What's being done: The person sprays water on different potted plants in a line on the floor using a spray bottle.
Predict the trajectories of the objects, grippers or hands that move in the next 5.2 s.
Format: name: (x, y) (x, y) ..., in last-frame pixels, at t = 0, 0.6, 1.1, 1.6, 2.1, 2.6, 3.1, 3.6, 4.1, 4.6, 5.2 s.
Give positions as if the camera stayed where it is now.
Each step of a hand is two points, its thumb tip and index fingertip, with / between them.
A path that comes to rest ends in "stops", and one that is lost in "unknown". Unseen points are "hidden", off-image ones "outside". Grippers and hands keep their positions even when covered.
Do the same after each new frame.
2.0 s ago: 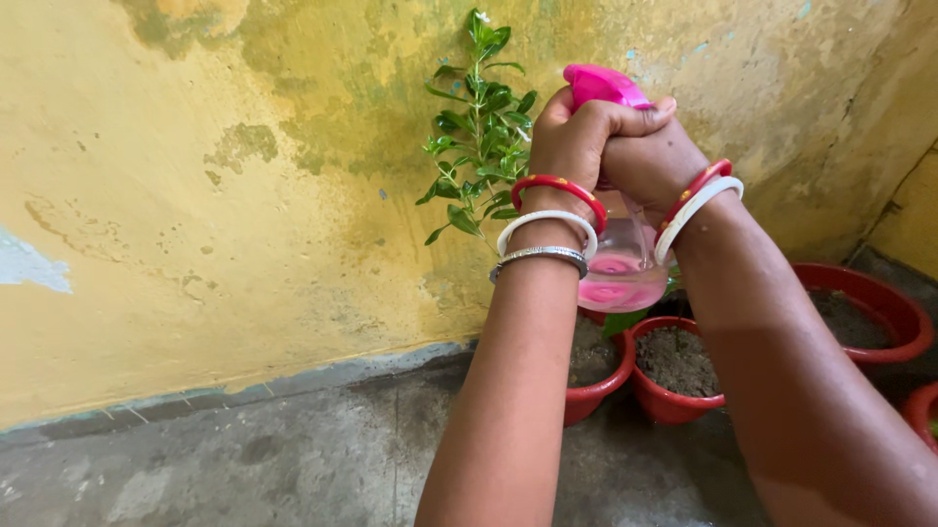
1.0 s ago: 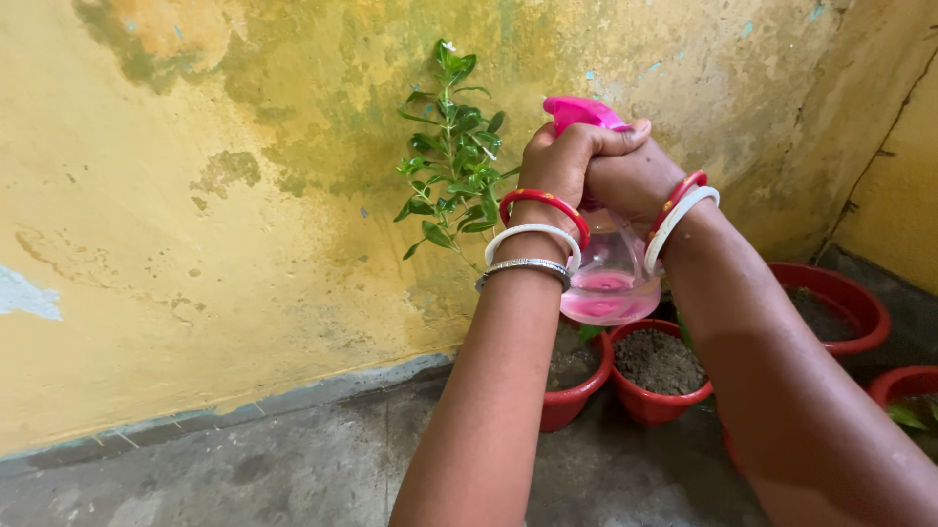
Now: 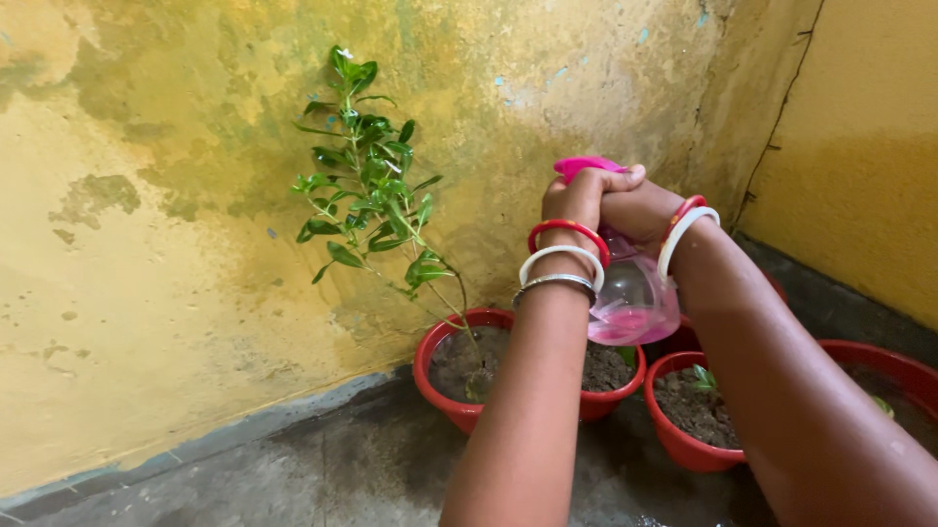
clear spray bottle with pink trigger head: (623, 261) (670, 272) (668, 274) (661, 280) (663, 275) (654, 296) (681, 289) (693, 282) (693, 275) (672, 291) (707, 297)
left hand: (632, 170)/(608, 166) (680, 183)/(660, 186) (674, 187)/(656, 194) (664, 199)/(653, 207) (671, 188)/(658, 187) (656, 216)/(649, 229) (691, 208)/(677, 215) (705, 197)/(690, 205) (704, 187)/(688, 190) (684, 208)/(671, 207) (734, 222)/(723, 218)
right hand: (570, 205)/(559, 197) (621, 215)/(614, 210) (612, 222)/(605, 224) (606, 230)/(600, 227) (616, 213)/(605, 210) (603, 246)/(586, 227) (638, 241)/(634, 244) (641, 227)/(630, 223) (635, 217)/(623, 217) (621, 234)/(610, 231) (666, 236)/(656, 221)

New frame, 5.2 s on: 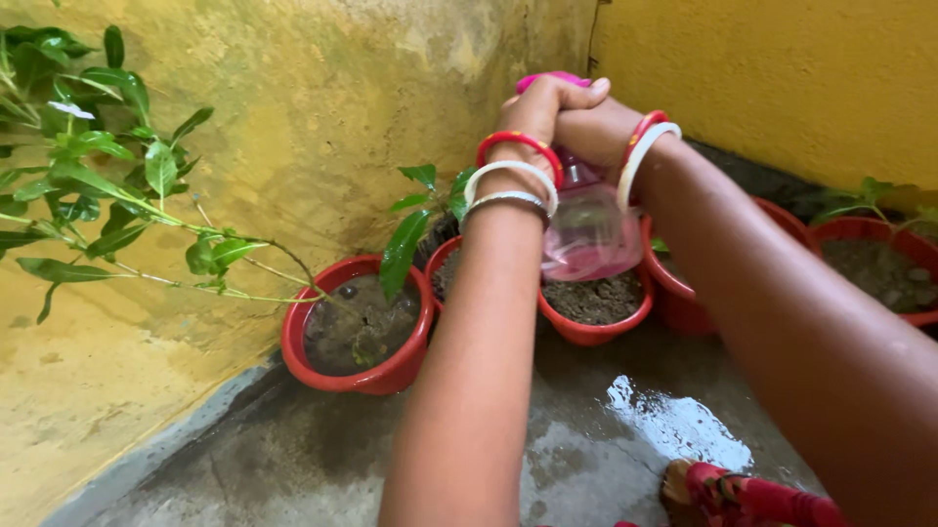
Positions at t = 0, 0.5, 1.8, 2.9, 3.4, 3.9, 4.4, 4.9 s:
clear spray bottle with pink trigger head: (583, 190) (679, 165) (699, 281) (646, 363) (642, 354) (653, 348) (709, 346) (741, 359)
left hand: (594, 89)/(583, 87) (714, 47)/(695, 40) (725, 196)/(703, 180) (653, 294)/(631, 280) (650, 289)/(629, 274) unknown
right hand: (522, 125)/(508, 109) (627, 95)/(618, 82) (657, 218)/(646, 207) (605, 315)/(599, 304) (603, 309)/(597, 297) (614, 302)/(608, 289) (667, 295)/(657, 279) (700, 303)/(685, 288)

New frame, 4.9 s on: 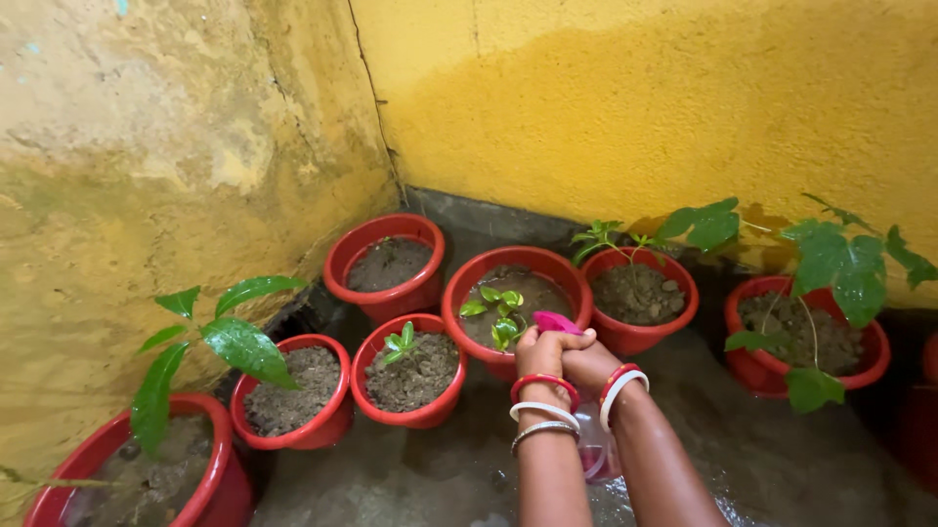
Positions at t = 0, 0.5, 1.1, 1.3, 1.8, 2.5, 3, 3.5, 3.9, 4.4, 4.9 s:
clear spray bottle with pink trigger head: (585, 404) (583, 410) (598, 400) (601, 398) (599, 408) (585, 405) (587, 401) (631, 387) (658, 377) (660, 373) (669, 372)
right hand: (539, 357)/(526, 342) (544, 374)/(531, 360) (558, 356)/(550, 336) (563, 356)/(554, 336) (559, 362)/(550, 345) (547, 364)/(538, 348) (550, 356)/(541, 337) (592, 343)/(585, 325) (626, 328)/(621, 318) (622, 322)/(617, 293) (632, 324)/(627, 299)

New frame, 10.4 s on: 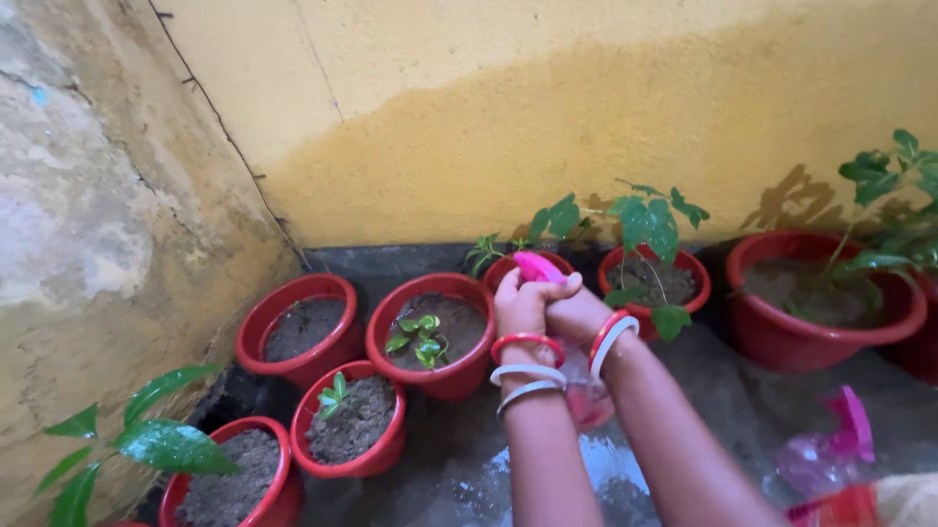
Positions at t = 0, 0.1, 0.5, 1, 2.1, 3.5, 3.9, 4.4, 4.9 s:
clear spray bottle with pink trigger head: (572, 351) (566, 354) (593, 350) (572, 366) (669, 336) (688, 338) (680, 341) (675, 336) (647, 332)
left hand: (557, 293)/(533, 271) (559, 285)/(536, 264) (589, 287)/(568, 267) (566, 302)/(544, 283) (682, 281)/(650, 255) (708, 280)/(676, 254) (696, 284)/(666, 258) (686, 279)/(658, 252) (655, 276)/(628, 247)
right hand: (508, 310)/(497, 278) (516, 313)/(506, 283) (520, 310)/(509, 281) (530, 325)/(524, 300) (627, 292)/(624, 271) (654, 290)/(647, 273) (645, 302)/(639, 277) (637, 295)/(633, 282) (605, 298)/(599, 269)

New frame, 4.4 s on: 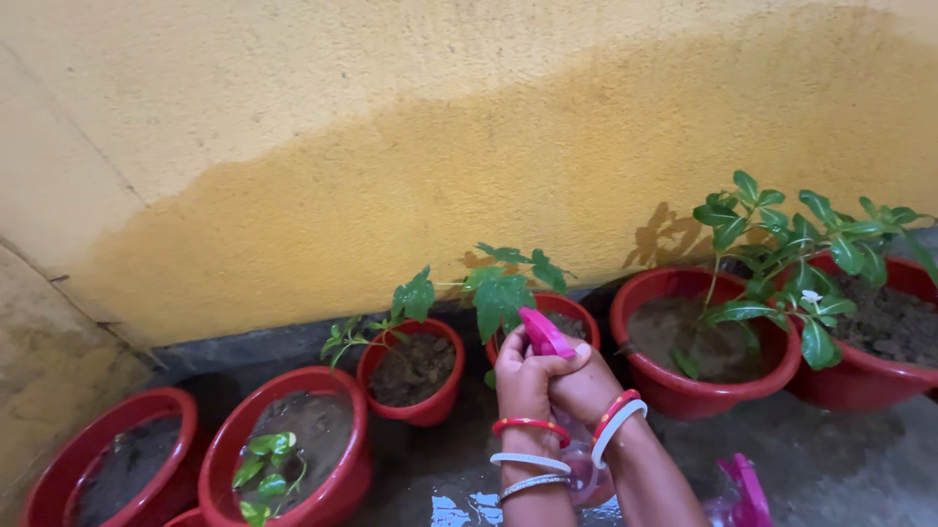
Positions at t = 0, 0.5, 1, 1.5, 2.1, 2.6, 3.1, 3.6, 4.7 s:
clear spray bottle with pink trigger head: (575, 416) (545, 418) (521, 418) (549, 411) (585, 412) (606, 411) (621, 412) (636, 419) (873, 471)
left hand: (576, 354)/(546, 318) (544, 357)/(514, 319) (525, 358)/(496, 322) (559, 354)/(530, 313) (596, 354)/(566, 314) (621, 351)/(590, 310) (636, 346)/(602, 311) (650, 360)/(619, 315) (930, 412)/(869, 346)
right hand: (531, 369)/(526, 353) (498, 381)/(488, 346) (481, 374)/(478, 357) (506, 362)/(500, 324) (547, 362)/(543, 350) (566, 356)/(560, 333) (576, 360)/(569, 329) (593, 362)/(588, 326) (826, 395)/(818, 364)

